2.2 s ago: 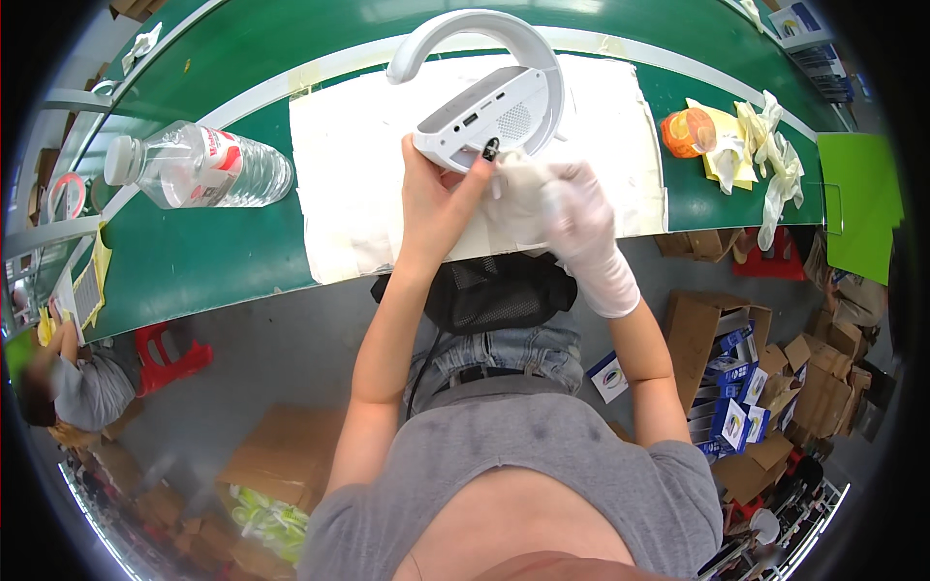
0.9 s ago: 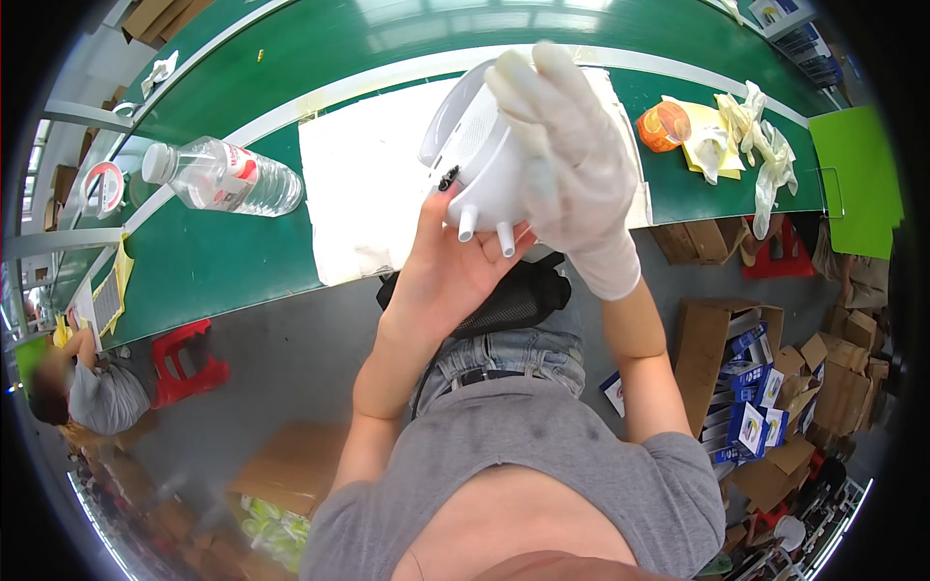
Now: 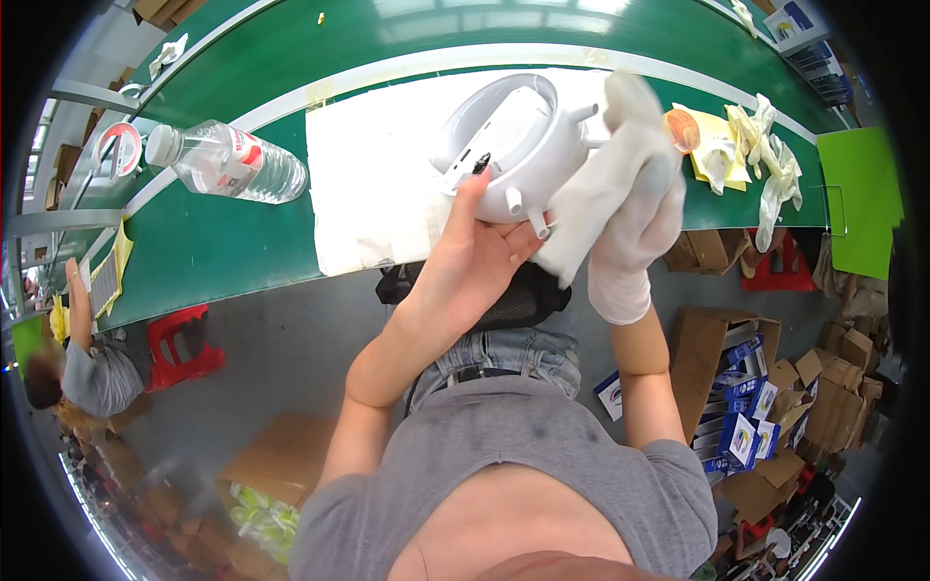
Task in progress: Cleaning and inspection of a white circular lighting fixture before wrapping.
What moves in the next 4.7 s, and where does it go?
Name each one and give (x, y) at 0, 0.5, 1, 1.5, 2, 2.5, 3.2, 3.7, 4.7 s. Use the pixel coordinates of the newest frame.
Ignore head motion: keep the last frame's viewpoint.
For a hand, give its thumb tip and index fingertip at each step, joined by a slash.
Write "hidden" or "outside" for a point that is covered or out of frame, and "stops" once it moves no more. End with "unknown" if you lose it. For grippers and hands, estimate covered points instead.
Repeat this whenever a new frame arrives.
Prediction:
white circular lighting fixture: (509, 145) (482, 114) (463, 138) (522, 152) (552, 179) (514, 166) (570, 213) (582, 206) (671, 60)
white wiping cloth: (599, 182) (519, 185) (529, 153) (660, 125) (531, 172) (530, 260) (602, 134) (595, 165) (671, 110)
left hand: (482, 169)/(534, 177) (437, 149)/(503, 149) (479, 162)/(504, 158) (479, 203)/(449, 159) (476, 220)/(479, 217) (441, 200)/(450, 197) (493, 256)/(518, 260) (471, 232)/(499, 232) (488, 118)/(496, 76)
right hand: (596, 177)/(609, 147) (512, 202)/(489, 156) (511, 168)/(505, 141) (686, 103)/(659, 89) (530, 218)/(497, 168) (596, 279)/(556, 239) (591, 154)/(590, 120) (587, 169)/(581, 120) (670, 84)/(654, 78)

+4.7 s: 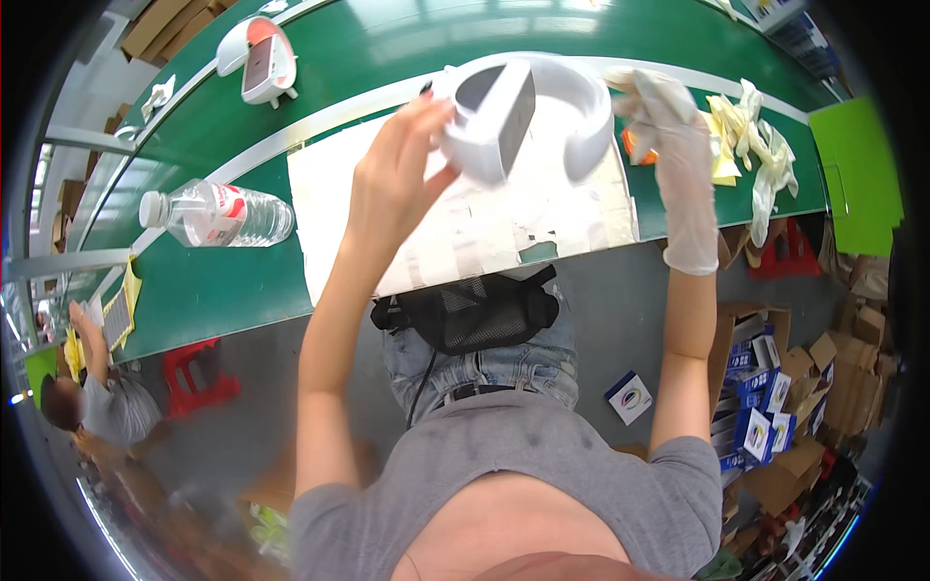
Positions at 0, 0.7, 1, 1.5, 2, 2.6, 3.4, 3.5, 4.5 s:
white circular lighting fixture: (516, 116) outside outside stops
white circular lighting fixture: (260, 62) (260, 62) (260, 62) (348, 5) (472, 184) (464, 213) stops
white wiping cloth: (639, 116) (640, 185) (636, 203) (612, 221) (652, 175) (556, 140) (535, 124) (528, 126) (595, 259)
left hand: (452, 148)/(451, 108) (470, 33)/(432, 17) (455, 65)/(412, 40) (385, 29)/(343, 40) (465, 239)/(441, 180) (478, 261)/(454, 209) stops
right hand: (634, 88)/(620, 84) (668, 140)/(600, 135) (658, 166)/(605, 152) (627, 185)/(577, 174) (655, 150)/(620, 125) (530, 160)/(517, 124) (552, 166)/(530, 142) (529, 165)/(516, 124) (599, 256)/(587, 243)

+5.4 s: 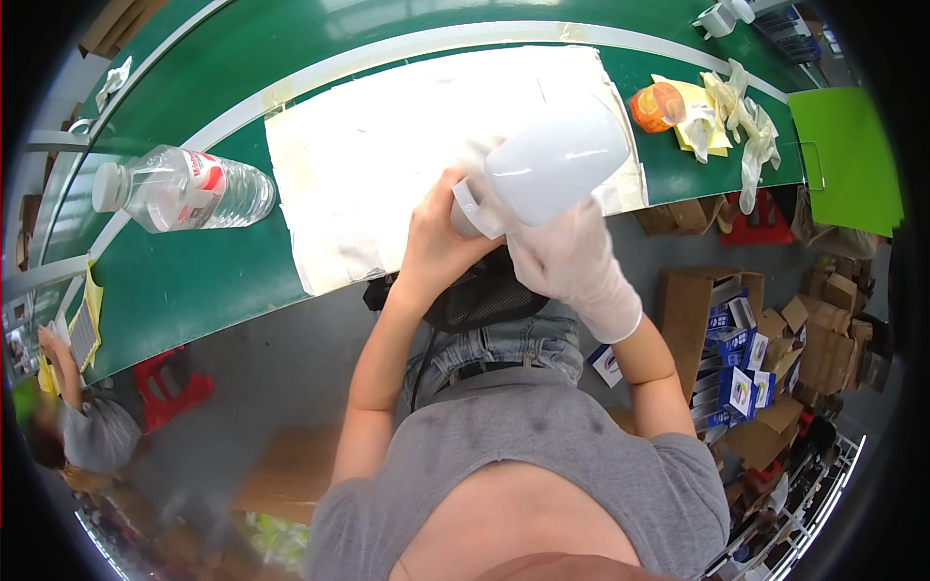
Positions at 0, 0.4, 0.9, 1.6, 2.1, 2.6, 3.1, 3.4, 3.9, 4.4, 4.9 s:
white circular lighting fixture: (542, 167) (540, 164) (474, 111) (458, 112) (476, 131) (504, 115) (557, 175) (538, 163) (539, 143) (474, 102) (547, 181)
white wiping cloth: (487, 167) (533, 114) (483, 129) (565, 113) (575, 153) (538, 220) (665, 108) (516, 164) (533, 118) (611, 179) (643, 116)
left hand: (506, 229)/(482, 166) (509, 223)/(480, 159) (487, 196)/(441, 148) (439, 162)/(431, 138) (429, 163)/(468, 153) (442, 164)/(496, 151) (503, 231)/(526, 222) (470, 227)/(506, 228) (458, 205)/(491, 195) (421, 205)/(341, 158) (493, 249)/(446, 194)
right hand: (517, 225)/(498, 195) (535, 196)/(530, 160) (487, 177)/(461, 128) (555, 129)/(551, 101) (555, 179)/(544, 144) (515, 251)/(494, 239) (702, 128)/(674, 79) (542, 208)/(512, 147) (559, 175)/(531, 137) (625, 173)/(591, 156) (639, 174)/(626, 121)

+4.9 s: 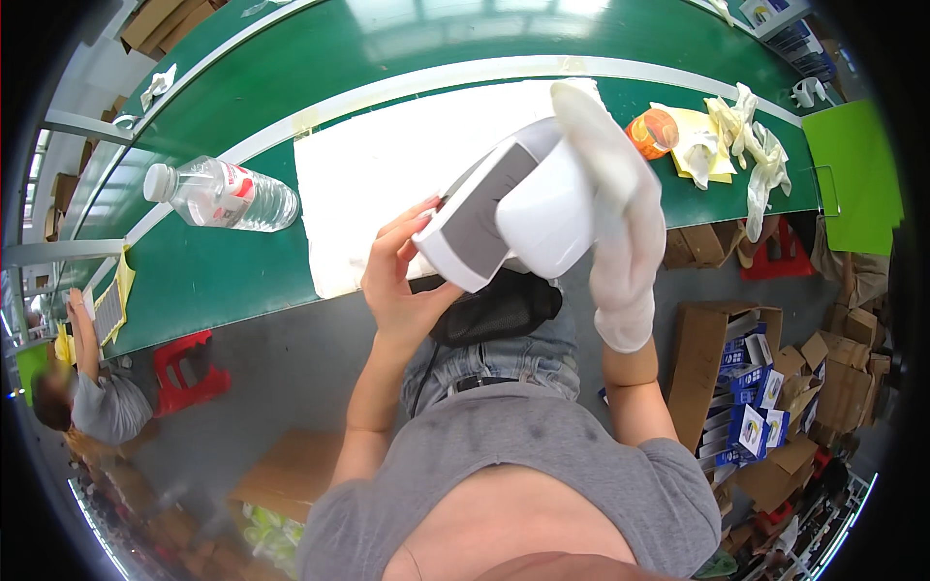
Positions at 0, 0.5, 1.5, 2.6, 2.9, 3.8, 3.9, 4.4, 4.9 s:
white circular lighting fixture: (511, 203) (506, 231) (426, 143) outside outside outside stops
white wiping cloth: (589, 138) (500, 143) (539, 240) (530, 171) (531, 177) (477, 72) (480, 82) (481, 80) (473, 81)
left hand: (474, 266)/(427, 215) (459, 274)/(402, 217) (414, 180)/(326, 130) outside (440, 30)/(407, 1) (505, 182)/(479, 191) stops
right hand: (589, 192)/(571, 144) (538, 195)/(543, 153) (542, 249)/(520, 208) (552, 168)/(527, 165) (554, 164)/(527, 159) (494, 38)/(462, 40) (486, 57)/(461, 56) (491, 49)/(466, 59) (496, 46)/(456, 57)

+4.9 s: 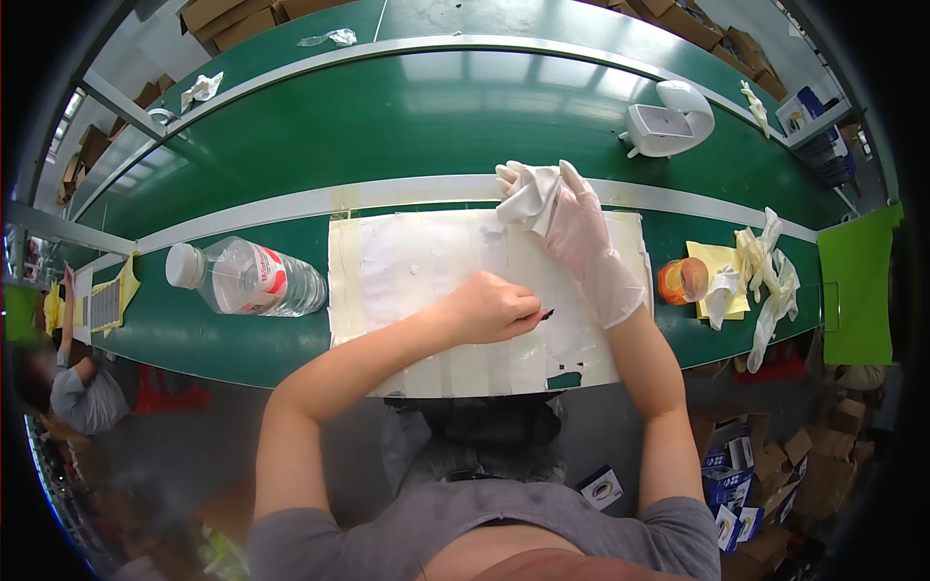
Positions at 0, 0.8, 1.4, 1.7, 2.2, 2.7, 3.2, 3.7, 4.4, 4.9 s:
white wiping cloth: (529, 198) (520, 200) (506, 210) (491, 208) (484, 221) (489, 183) (483, 182) (485, 174) (533, 242) (522, 227)
left hand: (536, 315)/(517, 316) (504, 249)/(489, 260) (483, 206)/(476, 198) (465, 188)/(458, 179) (487, 165)/(486, 154) (483, 146)/(477, 139) (480, 135)/(476, 126) (461, 127)/(459, 120) (526, 178)/(521, 173) (494, 157)/(481, 151)
right hand: (561, 167)/(516, 164) (541, 198)/(504, 177) (525, 210)/(493, 193) (522, 207)/(485, 195) (541, 186)/(487, 186) (539, 181)/(512, 184) (522, 192)/(497, 194) (548, 185)/(525, 183) (576, 184)/(505, 180) (575, 177)/(493, 172)

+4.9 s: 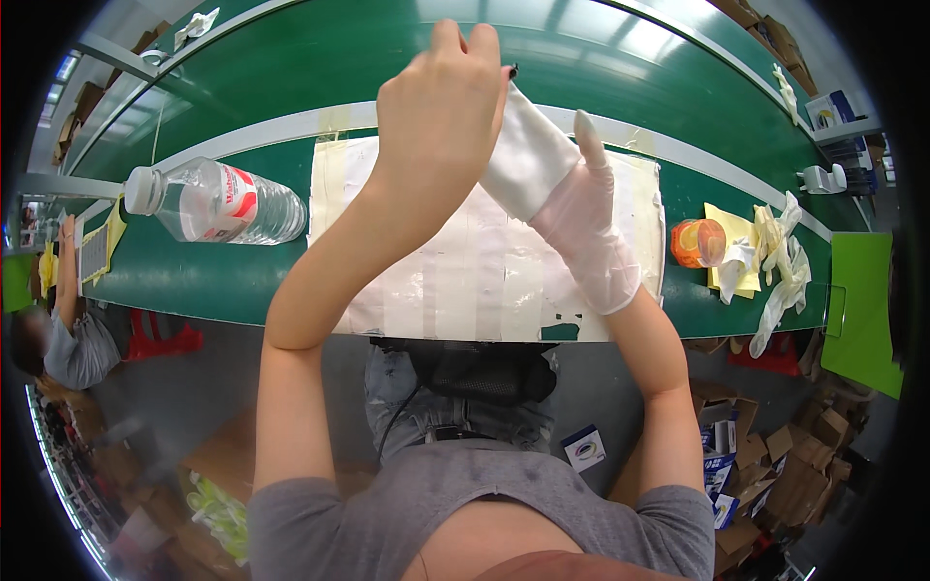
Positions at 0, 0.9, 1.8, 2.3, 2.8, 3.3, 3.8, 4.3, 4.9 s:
white wiping cloth: (526, 157) (499, 182) (512, 200) (518, 191) (522, 166) (521, 182) (525, 189) (499, 188) (502, 187)
left hand: (499, 76)/(485, 69) (548, 135)/(527, 121) (568, 152)/(548, 141) (563, 134)/(542, 123) (596, 394)/(588, 379) (556, 391)/(551, 375) (567, 390)/(563, 366) stops
right hand: (591, 108)/(498, 96) (590, 106)/(487, 113) (601, 118)/(499, 126) (603, 122)/(500, 125) (570, 122)/(497, 117) (551, 148)/(493, 130) (543, 154)/(500, 148) (516, 145)/(472, 140) (518, 141)/(474, 138)

